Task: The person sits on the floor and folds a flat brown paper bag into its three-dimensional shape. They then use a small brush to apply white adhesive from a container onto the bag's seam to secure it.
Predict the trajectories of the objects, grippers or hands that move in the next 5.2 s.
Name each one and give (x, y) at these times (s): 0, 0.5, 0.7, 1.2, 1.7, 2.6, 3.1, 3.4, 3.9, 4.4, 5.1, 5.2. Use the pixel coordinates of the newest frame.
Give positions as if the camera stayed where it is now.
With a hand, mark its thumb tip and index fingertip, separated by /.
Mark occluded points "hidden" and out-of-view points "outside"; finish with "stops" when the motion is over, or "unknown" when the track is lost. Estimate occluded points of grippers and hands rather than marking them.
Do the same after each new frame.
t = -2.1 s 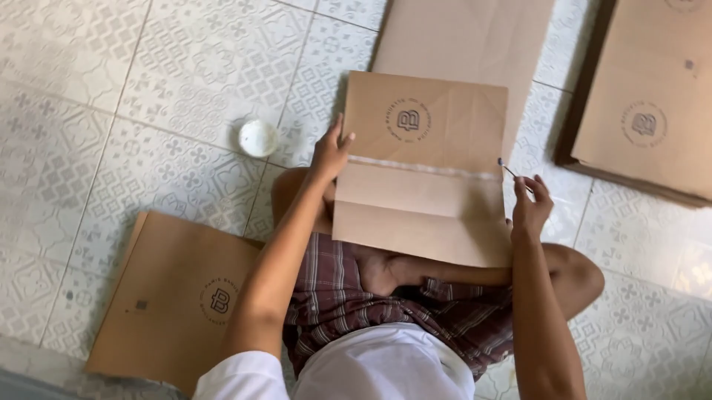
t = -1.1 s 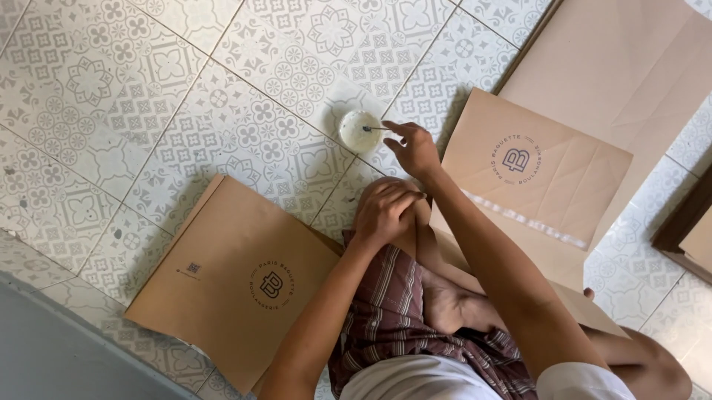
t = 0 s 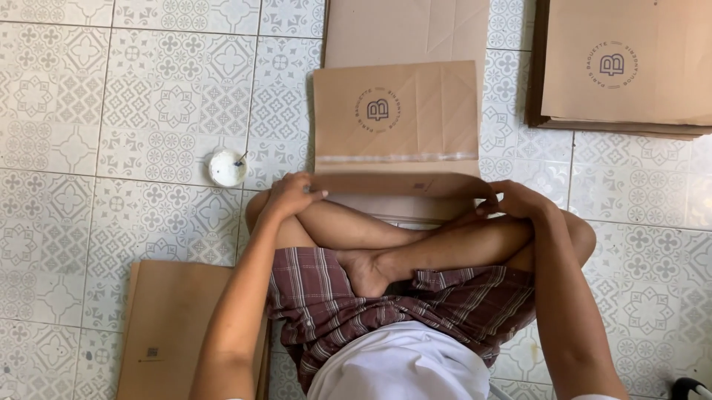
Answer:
brown paper bag with logo: (397, 136) (406, 100) (403, 97) (402, 99) (400, 103) stops
left hand: (327, 194)/(317, 190) (328, 150)/(323, 156) (327, 154)/(310, 143) (333, 158)/(324, 146) (329, 160)/(317, 144) (325, 148)/(310, 134) (326, 142)/(316, 129) (324, 135)/(317, 125) stops
right hand: (479, 214)/(476, 199) (483, 149)/(488, 151) (481, 142)/(510, 151) (344, 151)/(353, 159) (456, 160)/(469, 159) (449, 160)/(477, 135) (469, 140)/(483, 131) (474, 136)/(483, 127) (470, 131)/(482, 122) (472, 132)/(482, 124) (412, 154)/(420, 127) (391, 169)/(392, 142)

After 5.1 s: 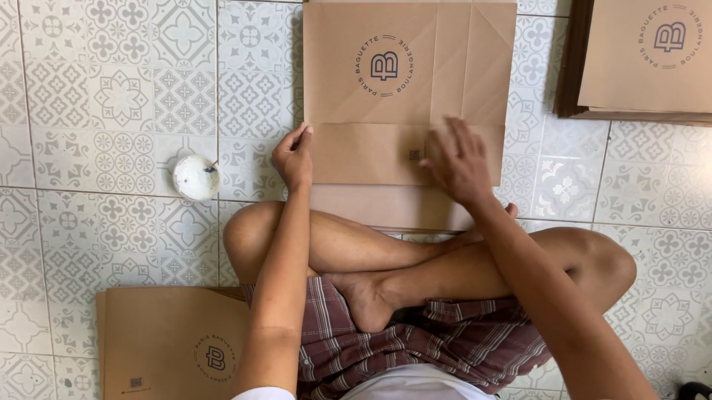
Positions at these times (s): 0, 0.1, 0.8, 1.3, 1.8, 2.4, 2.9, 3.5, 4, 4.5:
right hand: (422, 161)/(432, 129) (396, 182)/(397, 147) (393, 175)/(392, 136) (436, 142)/(452, 112) (409, 169)/(419, 128) (425, 149)/(446, 118) (490, 128)/(500, 132) (498, 126)/(496, 133) (475, 124)/(503, 107) (402, 159)/(413, 126)

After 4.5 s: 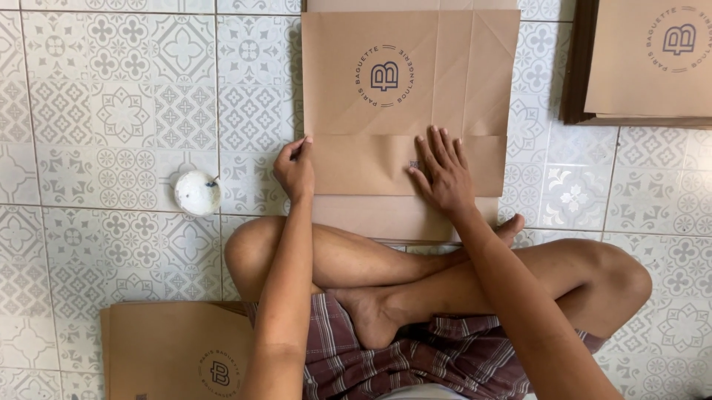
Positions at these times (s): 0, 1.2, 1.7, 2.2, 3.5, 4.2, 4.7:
left hand: (311, 140)/(306, 139) (382, 195)/(391, 156) (313, 159)/(310, 130) (311, 151)/(303, 139) (307, 137)/(303, 131) (316, 137)/(312, 137) (313, 139)/(311, 137)
right hand: (407, 170)/(417, 136) (407, 169)/(419, 136) (407, 169)/(420, 136) (406, 167)/(418, 134) (407, 166)/(430, 130) (326, 174)/(334, 136) (352, 174)/(365, 134)

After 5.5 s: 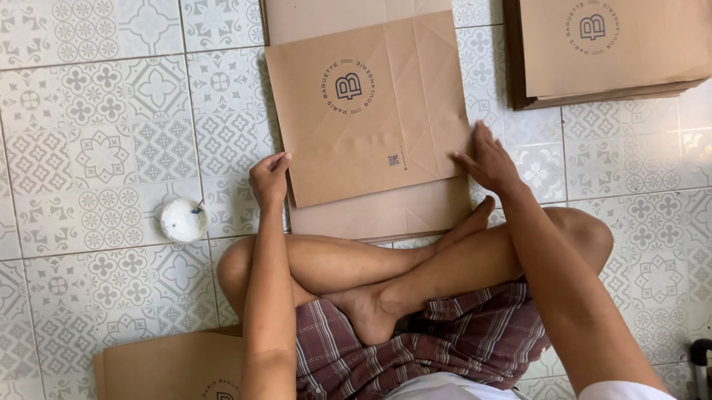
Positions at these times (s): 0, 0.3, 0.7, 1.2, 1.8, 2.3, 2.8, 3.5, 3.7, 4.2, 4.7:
left hand: (289, 155)/(283, 153) (286, 154)/(280, 151) (280, 151)/(277, 147) (285, 152)/(274, 144) (283, 154)/(274, 145) (283, 154)/(275, 145) (283, 153)/(275, 148) (275, 148)/(262, 140) (312, 143)/(303, 125) (396, 168)/(373, 138) (332, 168)/(308, 147)
right hand: (450, 152)/(478, 123) (466, 131)/(478, 120) (458, 121)/(464, 120) (457, 122)/(461, 117) (459, 126)/(461, 126) (452, 132)/(458, 135) (455, 129)/(460, 134) (464, 118)/(465, 126) (425, 129)/(445, 102) (382, 168)/(385, 135) (440, 165)/(451, 128)

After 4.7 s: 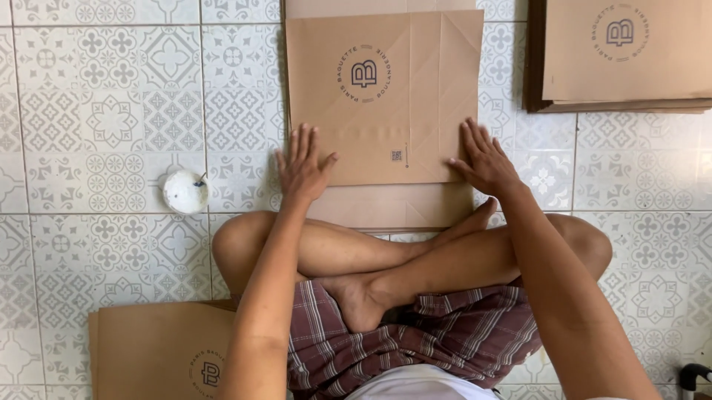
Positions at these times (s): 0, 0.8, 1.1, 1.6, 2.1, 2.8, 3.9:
brown paper bag with logo: (385, 100) (379, 107) (385, 104) (391, 106) (393, 109) (345, 90) (167, 318)
left hand: (337, 152)/(316, 129) (291, 149)/(286, 145) (283, 149)/(271, 141) (307, 160)/(294, 148) (332, 180)/(315, 159) (212, 222)/(196, 193) outside
right hand: (447, 161)/(462, 124) (473, 157)/(485, 155) (488, 157)/(489, 158) (436, 215)/(431, 222) (473, 163)/(493, 149) (429, 206)/(425, 186) (112, 343)/(135, 317)

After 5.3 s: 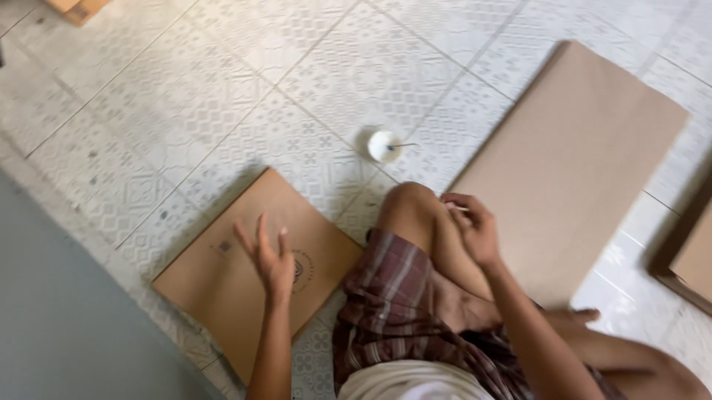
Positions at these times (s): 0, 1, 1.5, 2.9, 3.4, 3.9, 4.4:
long plain brown paper sheet: (562, 178) (562, 178) (562, 178) (557, 162) (560, 157) (562, 156) (596, 143)
left hand: (284, 233)/(263, 215) (504, 186)/(499, 172) (477, 181)/(457, 170) (465, 174)/(461, 171) (482, 171)/(467, 166) (482, 165)/(476, 154) (479, 173)/(477, 162)
right hand: (449, 203)/(444, 197) (584, 240)/(589, 239) (579, 233)/(602, 233) (598, 232)/(598, 226) (574, 226)/(607, 225) (599, 215)/(617, 214) (626, 231)/(636, 227)

